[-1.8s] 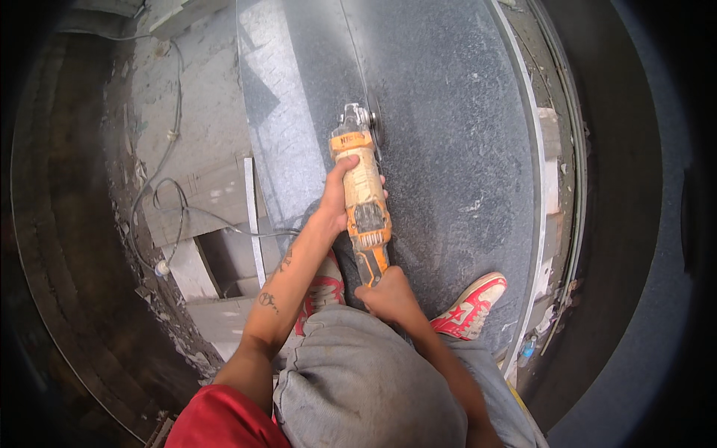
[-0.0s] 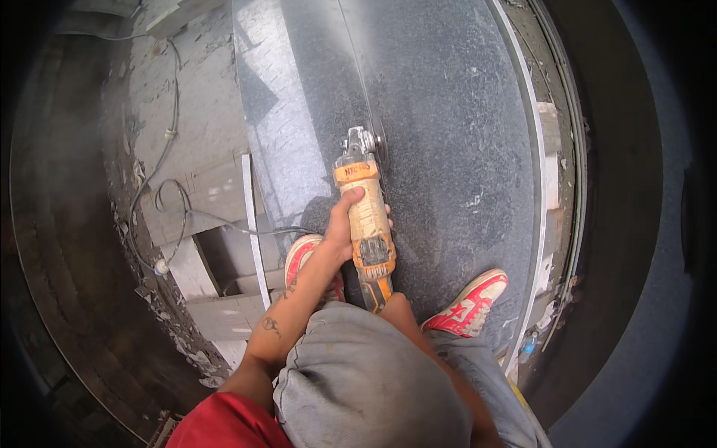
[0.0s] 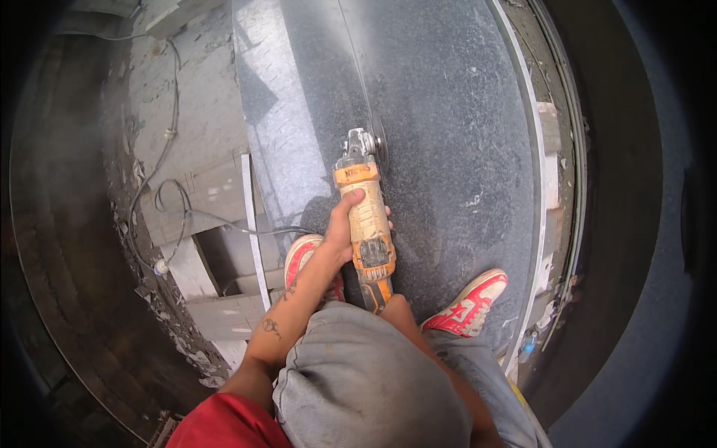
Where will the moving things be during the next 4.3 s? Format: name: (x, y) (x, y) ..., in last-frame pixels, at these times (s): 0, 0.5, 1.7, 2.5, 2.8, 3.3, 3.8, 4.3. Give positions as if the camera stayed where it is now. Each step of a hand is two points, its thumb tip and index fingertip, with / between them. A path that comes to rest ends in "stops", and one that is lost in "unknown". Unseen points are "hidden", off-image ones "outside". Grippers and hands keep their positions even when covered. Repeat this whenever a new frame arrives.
orange angle grinder: (369, 228) (369, 224) (365, 215) (360, 225) (359, 218) (221, 145) (239, 161) (236, 282)
left hand: (357, 185)/(378, 191) (358, 182)/(380, 191) (353, 175)/(376, 184) (348, 183)/(371, 192) (346, 176)/(373, 175) (207, 72)/outside (128, 50)/outside (63, 159)/(134, 34)
right hand: (364, 309)/(378, 310) (365, 307)/(377, 307) (362, 306)/(375, 303) (353, 304)/(371, 304) (360, 300)/(370, 296) (346, 233)/(354, 227) (418, 252)/(426, 248) (429, 295)/(425, 295)

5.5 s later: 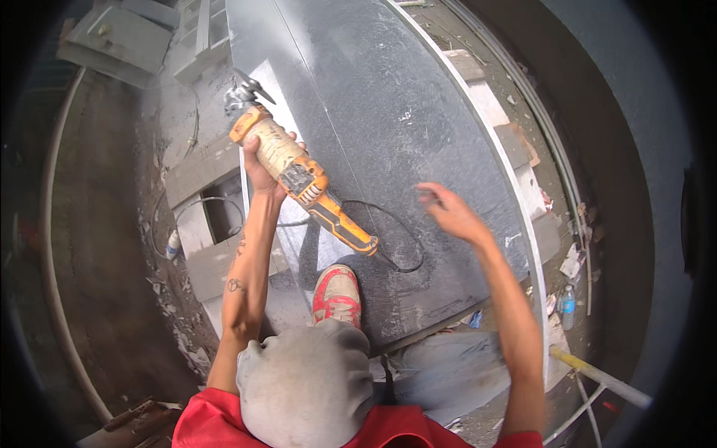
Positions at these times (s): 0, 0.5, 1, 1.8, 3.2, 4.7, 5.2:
orange angle grinder: (291, 170) (306, 142) (310, 146) (322, 159) (322, 158) (319, 151) (320, 152)
left hand: (252, 138)/(281, 129) (277, 106)/(303, 101) (293, 112)/(311, 116) (307, 127)/(327, 132) stops
right hand: (419, 216)/(416, 200) (347, 224)/(358, 214) (327, 209)/(339, 207) (336, 220)/(347, 223) (337, 220)/(343, 224) (330, 212)/(335, 216) (329, 215)/(334, 221)

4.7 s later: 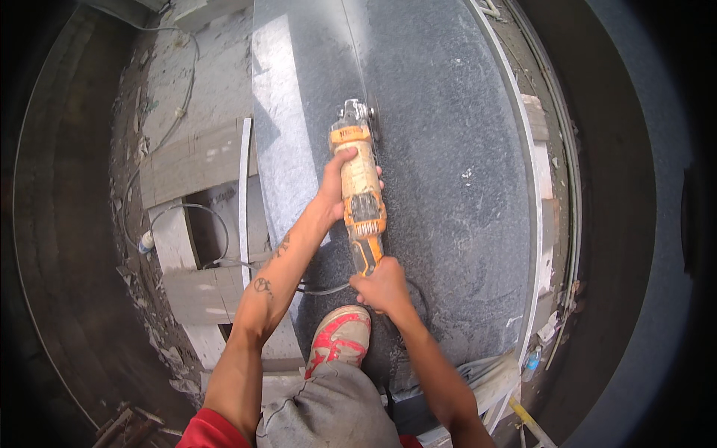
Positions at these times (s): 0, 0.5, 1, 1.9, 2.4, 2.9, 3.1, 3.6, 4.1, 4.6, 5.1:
orange angle grinder: (360, 193) (362, 196) (362, 194) (359, 185) (364, 196) (361, 201) (362, 207) (364, 219) (360, 195) (358, 185) (363, 218)
left hand: (354, 146)/(373, 155) (354, 149)/(373, 157) (354, 148)/(371, 156) (353, 139)/(371, 146) (355, 150)/(372, 156) (351, 156)/(372, 161) (354, 163)/(373, 168) (356, 171)/(376, 177) (353, 151)/(373, 156) (351, 143)/(369, 149) (355, 173)/(374, 177)
right hand: (358, 275)/(362, 281) (357, 283)/(361, 291) (356, 283)/(360, 289) (356, 274)/(360, 281) (357, 284)/(363, 293) (355, 288)/(359, 294) (357, 294)/(362, 302) (358, 305)/(362, 312) (357, 286)/(361, 291) (354, 276)/(360, 283) (359, 304)/(363, 313)

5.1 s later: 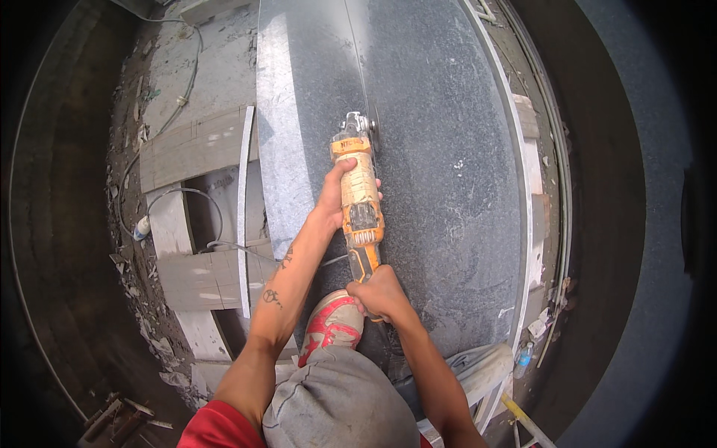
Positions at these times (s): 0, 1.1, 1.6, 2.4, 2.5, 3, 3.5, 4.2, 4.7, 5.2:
orange angle grinder: (360, 203) (362, 196) (359, 175) (361, 218) (363, 223) (359, 177) (361, 195) (362, 217) (362, 224) (361, 191)
left hand: (353, 159)/(371, 166) (354, 151)/(371, 159) (353, 135)/(370, 144) (356, 174)/(374, 182) (357, 178)/(374, 185) (352, 138)/(370, 148) (353, 151)/(372, 159) (356, 172)/(374, 180) (356, 180)/(375, 187) (354, 148)/(372, 158)
right hand: (354, 288)/(358, 296) (355, 282)/(359, 288) (352, 264)/(357, 268) (355, 302)/(359, 312) (355, 305)/(360, 314) (352, 268)/(357, 274) (354, 281)/(357, 287) (354, 300)/(358, 310) (353, 307)/(359, 317) (354, 279)/(359, 286)

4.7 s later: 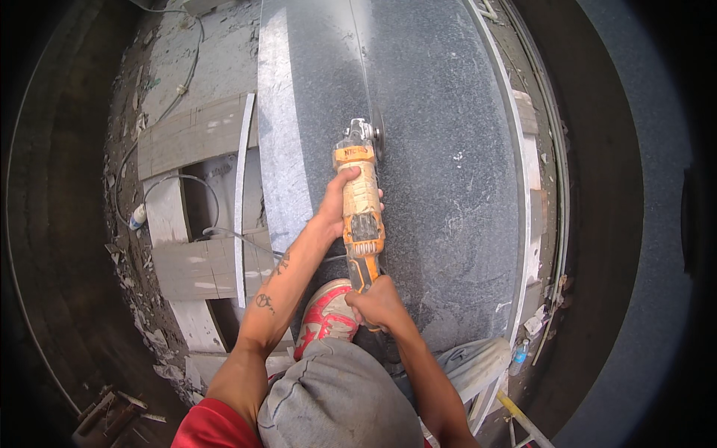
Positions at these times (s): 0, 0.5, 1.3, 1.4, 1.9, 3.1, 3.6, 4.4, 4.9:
orange angle grinder: (361, 212) (360, 179) (356, 181) (360, 189) (358, 215) (360, 188) (359, 192) (360, 225) (362, 233)
left hand: (356, 168)/(374, 176) (354, 135)/(372, 147) (352, 141)/(371, 150) (352, 145)/(371, 154) (353, 171)/(373, 179) (353, 145)/(371, 156) (354, 148)/(372, 158) (355, 180)/(374, 187) (357, 188)/(375, 196)
right hand: (351, 297)/(356, 307) (352, 268)/(356, 275) (350, 272)/(354, 279) (351, 276)/(355, 282) (352, 301)/(355, 306) (352, 278)/(356, 284) (351, 280)/(356, 287) (353, 309)/(355, 316) (352, 316)/(356, 327)

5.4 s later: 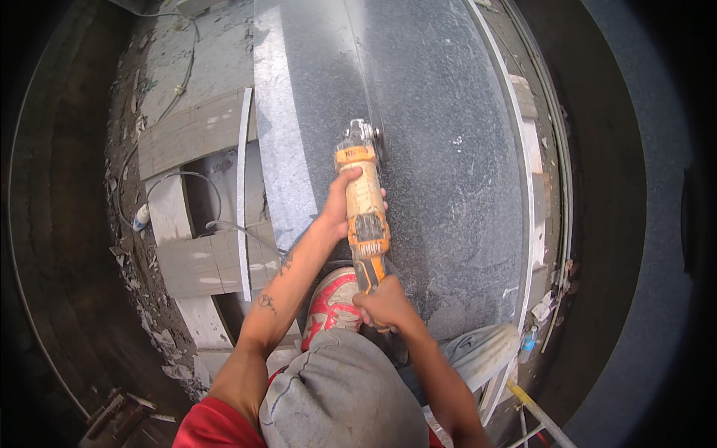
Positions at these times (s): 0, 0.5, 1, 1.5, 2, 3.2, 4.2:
orange angle grinder: (365, 213) (365, 214) (357, 182) (364, 223) (365, 229) (363, 202) (366, 235)
left hand: (357, 167)/(375, 173) (356, 169)/(375, 178) (350, 140)/(369, 151) (356, 178)/(375, 186) (358, 184)/(376, 193) (355, 157)/(374, 167) (360, 191)/(378, 200)
right hand: (358, 298)/(362, 308) (359, 299)/(363, 306) (354, 272)/(359, 277) (358, 308)/(362, 314) (359, 312)/(364, 323) (358, 289)/(363, 296) (360, 319)/(362, 326)

